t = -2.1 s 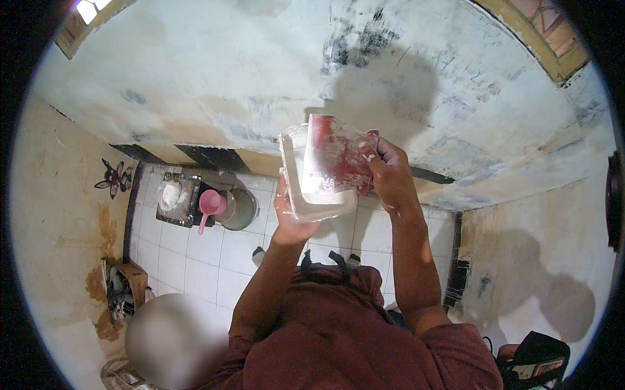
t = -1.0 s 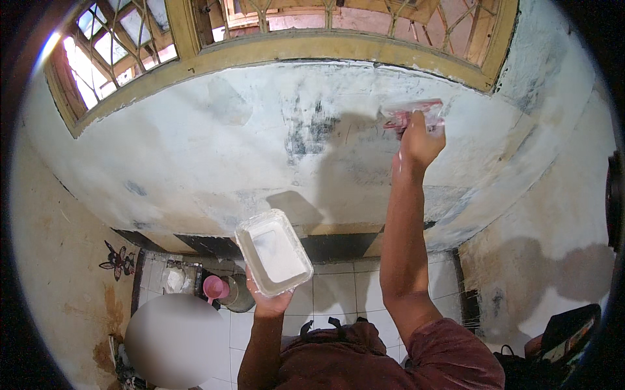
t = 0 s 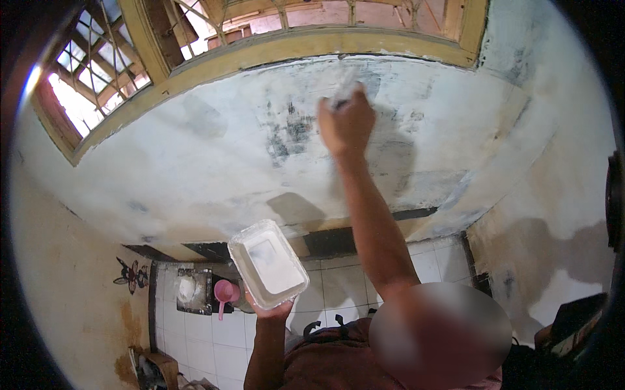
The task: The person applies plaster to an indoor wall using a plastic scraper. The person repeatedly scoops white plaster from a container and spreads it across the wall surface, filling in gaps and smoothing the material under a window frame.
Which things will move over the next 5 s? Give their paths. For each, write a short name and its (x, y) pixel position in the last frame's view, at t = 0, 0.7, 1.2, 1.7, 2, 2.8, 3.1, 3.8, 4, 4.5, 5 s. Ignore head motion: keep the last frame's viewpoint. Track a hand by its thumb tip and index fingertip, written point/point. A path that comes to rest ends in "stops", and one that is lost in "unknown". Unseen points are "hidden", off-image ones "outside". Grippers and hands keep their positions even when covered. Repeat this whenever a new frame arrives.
red plastic scraper: (344, 94) (396, 96) (360, 94) (311, 97) (271, 119) (306, 183) (309, 204) (314, 264) (312, 264) (320, 253) (330, 218)
rectangular plastic plaster container: (268, 263) (309, 273) (299, 263) (292, 257) (291, 266) (301, 268) (299, 268) (305, 265) (311, 265) (307, 262) (299, 272)
left hand: (246, 274)/(262, 256) (292, 288)/(304, 265) (282, 276)/(290, 256) (270, 267)/(280, 250) (274, 274)/(282, 257) (282, 279)/(290, 264) (282, 277)/(291, 260) (293, 274)/(300, 257) (309, 274)/(303, 259) (288, 272)/(299, 254) (286, 287)/(290, 271)
right hand: (327, 99)/(348, 90) (366, 108)/(383, 89) (337, 116)/(349, 88) (300, 127)/(295, 114) (271, 142)/(268, 131) (301, 203)/(295, 193) (316, 211)/(316, 208) (318, 255)/(320, 254) (315, 254)/(315, 253) (332, 240)/(330, 241) (343, 227)/(341, 221)

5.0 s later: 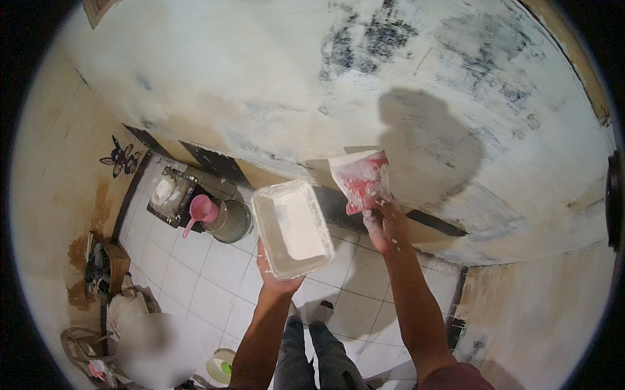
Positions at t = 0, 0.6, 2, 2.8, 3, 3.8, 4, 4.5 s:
red plastic scraper: (362, 179) (351, 139) (353, 98) (344, 112) (356, 16) (331, 49) (388, 63) (379, 41)
rectangular plastic plaster container: (292, 229) (278, 241) (267, 224) (264, 209) (260, 208) (244, 220) (241, 222) (245, 218)
left hand: (267, 241)/(281, 223) (249, 249)/(272, 230) (230, 235)/(254, 213) (228, 218)/(252, 196) (228, 216)/(254, 196) (212, 227)/(241, 204) (208, 230)/(237, 205) (212, 224)/(247, 202)
right hand: (374, 199)/(374, 190) (348, 155)/(348, 150) (355, 101)/(352, 97) (354, 103)/(345, 101) (390, 15)/(380, 15) (340, 103)/(329, 87) (394, 111)/(378, 90) (396, 83)/(381, 66)

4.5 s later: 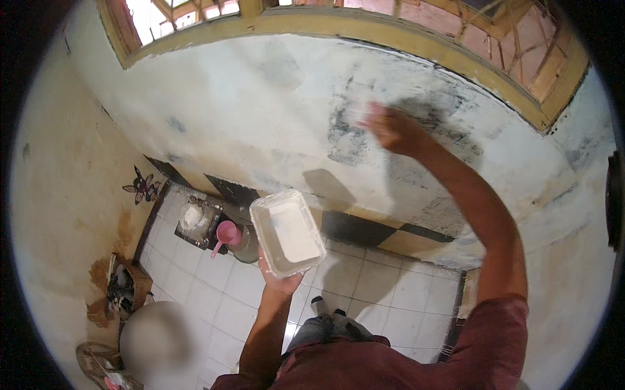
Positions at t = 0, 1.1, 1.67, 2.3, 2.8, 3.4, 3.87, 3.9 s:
red plastic scraper: (363, 113) (329, 225) (332, 226) (343, 222) (374, 206) (394, 190) (407, 171) (402, 176)
rectangular plastic plaster container: (287, 233) (313, 227) (326, 229) (337, 233) (335, 230) (318, 239) (311, 243) (312, 243)
left hand: (265, 238)/(287, 223) (293, 232)/(318, 216) (297, 229)/(328, 214) (305, 232)/(336, 219) (308, 235)/(338, 218) (291, 245)/(319, 227) (286, 251)/(308, 233) (286, 251)/(308, 233)
right hand: (375, 141)/(365, 131) (339, 207)/(344, 208) (340, 210)/(343, 209) (356, 210)/(347, 207) (392, 209)/(387, 203) (396, 197)/(396, 193) (409, 181)/(409, 178) (405, 184)/(404, 181)

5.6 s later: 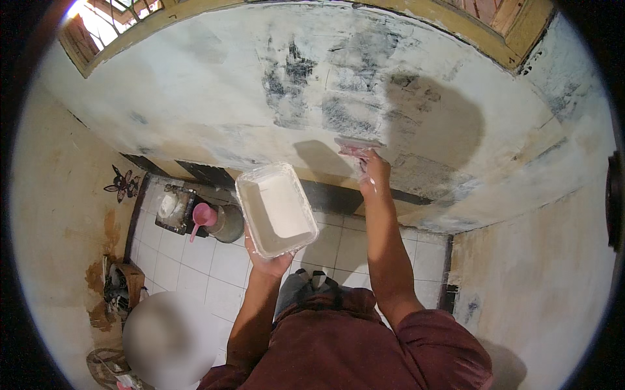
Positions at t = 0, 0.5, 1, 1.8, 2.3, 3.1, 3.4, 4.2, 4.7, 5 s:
red plastic scraper: (359, 148) (371, 113) (323, 114) (344, 130) (390, 143) (319, 196) (314, 197) (315, 186) (345, 149) (361, 121)
rectangular plastic plaster container: (276, 210) (276, 211) (259, 221) (276, 209) (272, 207) (297, 202) (298, 202) (305, 201) (301, 187) (299, 187)
left hand: (250, 219)/(272, 202) (251, 219)/(273, 202) (236, 233)/(256, 213) (249, 218)/(274, 200) (246, 215)/(268, 197) (270, 202)/(299, 186) (269, 203)/(297, 188) (274, 200)/(302, 186) (272, 188)/(302, 173) (271, 188)/(301, 174)
right hand: (371, 137)/(369, 136) (366, 126)/(367, 124) (330, 146)/(324, 138) (352, 164)/(342, 155) (388, 163)/(379, 152) (325, 180)/(328, 184) (319, 184)/(321, 188) (327, 180)/(320, 175) (358, 166)/(357, 158) (366, 134)/(367, 128)

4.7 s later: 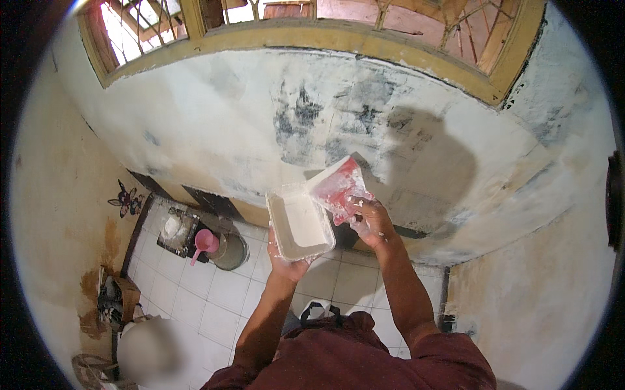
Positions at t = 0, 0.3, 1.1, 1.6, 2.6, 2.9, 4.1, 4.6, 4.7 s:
red plastic scraper: (340, 187) (354, 160) (369, 91) (349, 74) (355, 94) (419, 124) (283, 92) (438, 137) (439, 140)
rectangular plastic plaster container: (300, 221) (298, 221) (288, 227) (276, 232) (274, 232) (269, 232) (268, 239) (271, 236) (272, 235)
left hand: (273, 221)/(300, 209) (272, 221)/(300, 209) (261, 233)/(288, 218) (250, 238)/(276, 220) (249, 238)/(273, 219) (246, 239)/(268, 219) (245, 245)/(267, 227) (245, 243)/(269, 223) (247, 241)/(272, 223)
right hand: (351, 202)/(350, 195) (359, 172)/(360, 167) (386, 88)/(377, 83) (363, 72)/(354, 71) (360, 124)/(351, 114) (417, 145)/(404, 130) (298, 126)/(293, 120) (432, 155)/(423, 140) (432, 157)/(425, 142)

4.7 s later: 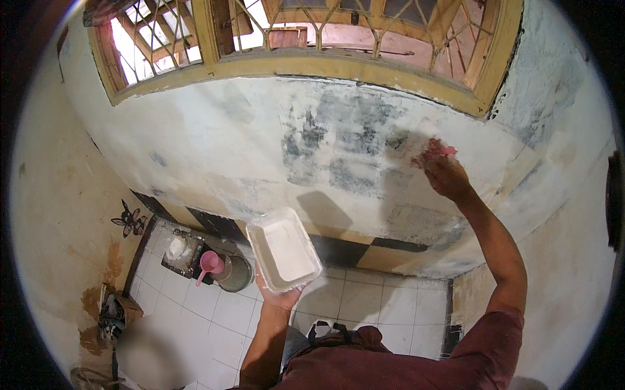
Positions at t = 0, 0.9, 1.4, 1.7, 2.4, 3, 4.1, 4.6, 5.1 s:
red plastic scraper: (432, 154) (436, 163) (394, 120) (433, 133) (400, 157) (316, 253) (307, 249) (311, 245) (310, 242)
rectangular plastic plaster container: (283, 250) (282, 254) (287, 254) (289, 255) (295, 257) (300, 256) (305, 253) (300, 250) (306, 252)
right hand: (427, 170)/(419, 157) (432, 177)/(424, 167) (396, 147)/(391, 138) (425, 154)/(424, 142) (392, 171)/(393, 157) (323, 232)/(325, 234) (307, 234)/(305, 236) (316, 227)/(312, 230) (317, 224)/(313, 225)

